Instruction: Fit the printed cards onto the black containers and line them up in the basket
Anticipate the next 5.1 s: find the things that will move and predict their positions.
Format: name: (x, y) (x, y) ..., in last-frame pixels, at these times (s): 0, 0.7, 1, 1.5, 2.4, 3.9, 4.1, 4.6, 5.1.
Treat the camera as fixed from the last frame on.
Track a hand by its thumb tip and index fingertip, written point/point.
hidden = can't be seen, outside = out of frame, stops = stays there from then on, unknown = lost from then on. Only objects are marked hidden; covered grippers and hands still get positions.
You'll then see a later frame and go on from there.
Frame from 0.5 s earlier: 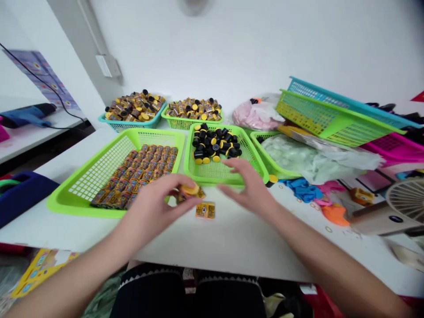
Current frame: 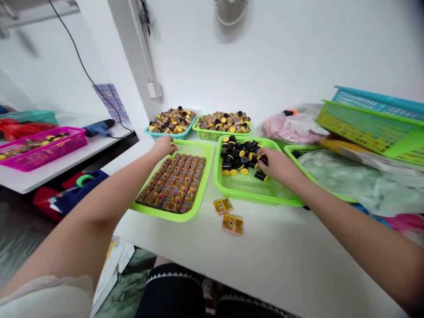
black container with yellow lid: (263, 159) (301, 183) (296, 189) (291, 192) (275, 207) (258, 218) (251, 217) (251, 218) (182, 183)
yellow printed card sleeve: (233, 224) (233, 224) (235, 223) (235, 219) (252, 210) (256, 222) (249, 219) (248, 221) (180, 185)
left hand: (177, 149)/(173, 143) (197, 152)/(199, 150) (232, 239)/(244, 235) (236, 235)/(251, 229) (256, 203)/(255, 201) (270, 232)/(249, 189) (270, 228)/(255, 197) (271, 234)/(255, 193) (189, 188)/(185, 183)
right hand: (259, 162)/(255, 155) (296, 184)/(301, 176) (290, 191)/(295, 184) (287, 195)/(292, 188) (285, 203)/(280, 198) (250, 231)/(255, 213) (246, 229)/(250, 210) (251, 231)/(251, 216) (263, 178)/(258, 171)

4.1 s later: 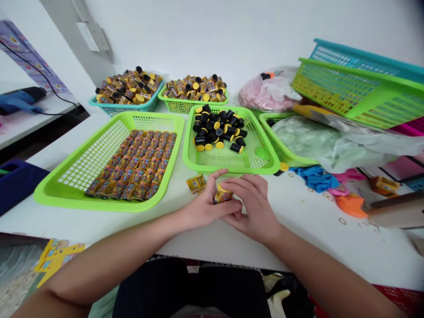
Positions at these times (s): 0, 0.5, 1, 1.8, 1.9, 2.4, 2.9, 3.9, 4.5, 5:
black container with yellow lid: (223, 193) (222, 195) (141, 165) hidden hidden hidden hidden hidden hidden hidden
yellow printed card sleeve: (221, 195) (220, 198) (140, 168) hidden hidden hidden hidden hidden hidden hidden
black container with yellow lid: hidden hidden (236, 145) (261, 150) (259, 152) (264, 153) (252, 171) (242, 182) (223, 187) (227, 187)
yellow printed card sleeve: hidden hidden (209, 200) (209, 200) (212, 196) (222, 192) (232, 189) (231, 186) (217, 189) (224, 190)
left hand: (242, 202)/(229, 171) (242, 209)/(227, 167) (150, 170)/(146, 164) (184, 196)/(196, 183) (206, 213)/(216, 204) (212, 205)/(228, 198) (230, 188)/(233, 190) (229, 190)/(237, 179) (234, 200)/(206, 151) (239, 198)/(203, 147)
right hand: (218, 205)/(221, 186) (223, 207)/(221, 194) (238, 150)/(234, 143) (259, 156)/(265, 145) (257, 160)/(262, 149) (263, 159)/(270, 149) (257, 173)/(258, 161) (244, 179)/(240, 173) (224, 211)/(224, 188) (230, 200)/(226, 186)

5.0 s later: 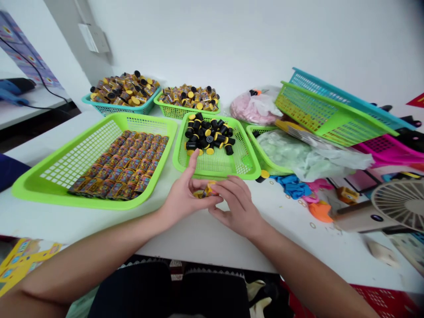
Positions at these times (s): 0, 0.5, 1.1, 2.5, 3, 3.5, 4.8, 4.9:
black container with yellow lid: (211, 189) (199, 198) (114, 177) hidden hidden hidden hidden hidden
yellow printed card sleeve: (208, 192) (196, 202) (111, 178) hidden hidden hidden hidden hidden
black container with yellow lid: hidden hidden (193, 152) (246, 175) (238, 180) (232, 186) (225, 203) (222, 192)
yellow printed card sleeve: hidden hidden (197, 198) (214, 191) (221, 199) (221, 195) (214, 210) (215, 202)
left hand: (221, 199)/(192, 152) (206, 215)/(209, 188) (129, 183)/(126, 180) (208, 200)/(220, 196) (223, 198)/(216, 194) (216, 194)/(212, 164) (220, 202)/(215, 170) (220, 201)/(211, 166)
right hand: (214, 201)/(209, 187) (206, 220)/(206, 195) (194, 158)/(185, 151) (245, 181)/(253, 170) (240, 186)/(246, 172) (240, 178)/(243, 186) (235, 199)/(228, 192) (239, 192)/(233, 182)

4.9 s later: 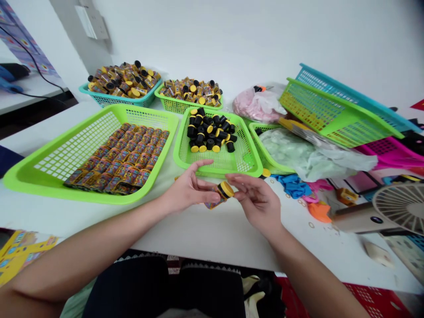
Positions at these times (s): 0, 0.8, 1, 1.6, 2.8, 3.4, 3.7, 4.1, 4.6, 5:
black container with yellow lid: (225, 190) (211, 206) (209, 201) (95, 168) hidden hidden hidden hidden hidden hidden
yellow printed card sleeve: (215, 199) (209, 211) (208, 203) (109, 171) hidden hidden hidden hidden hidden hidden
black container with yellow lid: hidden hidden hidden hidden hidden hidden hidden (213, 154) (232, 167) (225, 181)
yellow printed card sleeve: hidden hidden hidden (195, 197) (195, 197) (195, 197) (199, 196) (195, 197) (217, 187) (213, 193)
left hand: (222, 199)/(213, 162) (229, 224)/(226, 181) (223, 212)/(219, 172) (107, 176)/(107, 168) (189, 219)/(201, 208) (190, 213)/(192, 201) (197, 205)/(201, 197) (193, 213)/(209, 205) (220, 192)/(216, 186) (209, 195)/(210, 164)
right hand: (242, 190)/(236, 180) (208, 227)/(212, 205) (209, 219)/(207, 203) (148, 172)/(141, 155) (229, 176)/(232, 177) (232, 179)/(232, 182) (230, 185)/(231, 175) (208, 164)/(206, 154) (234, 173)/(233, 159) (230, 179)/(224, 170)

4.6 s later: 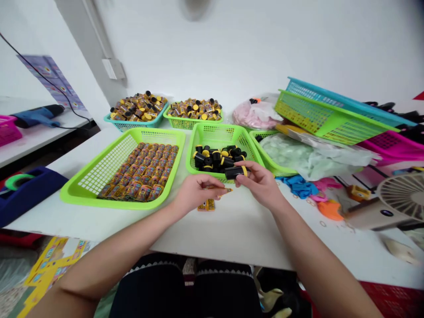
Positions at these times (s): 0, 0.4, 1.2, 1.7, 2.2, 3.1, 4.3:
black container with yellow lid: (235, 172) (230, 185) (221, 193) (218, 190) (211, 198) (183, 202) hidden
yellow printed card sleeve: (224, 190) (221, 196) (213, 195) (213, 191) (210, 202) (180, 207) hidden
left hand: (227, 194)/(223, 190) (218, 199)/(216, 171) (224, 202)/(209, 163) (220, 198)/(204, 164) (229, 211)/(222, 186) (191, 208)/(187, 194) (143, 179)/(145, 171)
right hand: (237, 177)/(235, 165) (235, 183)/(228, 176) (222, 202)/(221, 184) (220, 217)/(218, 189) (212, 210)/(209, 196) (196, 209)/(196, 188) (243, 175)/(244, 168)

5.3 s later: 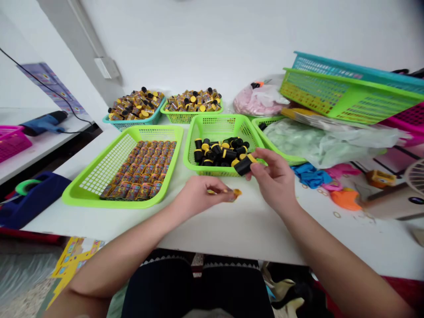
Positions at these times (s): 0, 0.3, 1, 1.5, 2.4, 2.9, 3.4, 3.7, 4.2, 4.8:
black container with yellow lid: (245, 164) (245, 173) (239, 181) (228, 184) (217, 187) (211, 195) (103, 177) (104, 181) hidden hidden
yellow printed card sleeve: (234, 193) (229, 188) (222, 189) (214, 189) (212, 190) (209, 197) (100, 180) (103, 184) hidden hidden
black container with yellow lid: hidden hidden hidden hidden hidden hidden (199, 156) (202, 148) (251, 153) (244, 159)
yellow printed card sleeve: hidden hidden hidden hidden hidden hidden (207, 199) (207, 199) (210, 198) (217, 201)
left hand: (232, 197)/(228, 196) (225, 183)/(221, 197) (212, 182)/(222, 202) (229, 199)/(224, 180) (229, 201)/(211, 162) (226, 206)/(217, 176) (129, 179)/(125, 177) (118, 182)/(118, 183) (196, 205)/(206, 200) (211, 199)/(226, 191)
right hand: (252, 166)/(254, 152) (253, 166)/(246, 162) (244, 168)/(234, 174) (230, 186)/(226, 174) (216, 204)/(215, 187) (213, 208)/(210, 199) (198, 161)/(198, 154) (199, 159)/(196, 145) (252, 153)/(251, 144) (247, 159)/(246, 150)

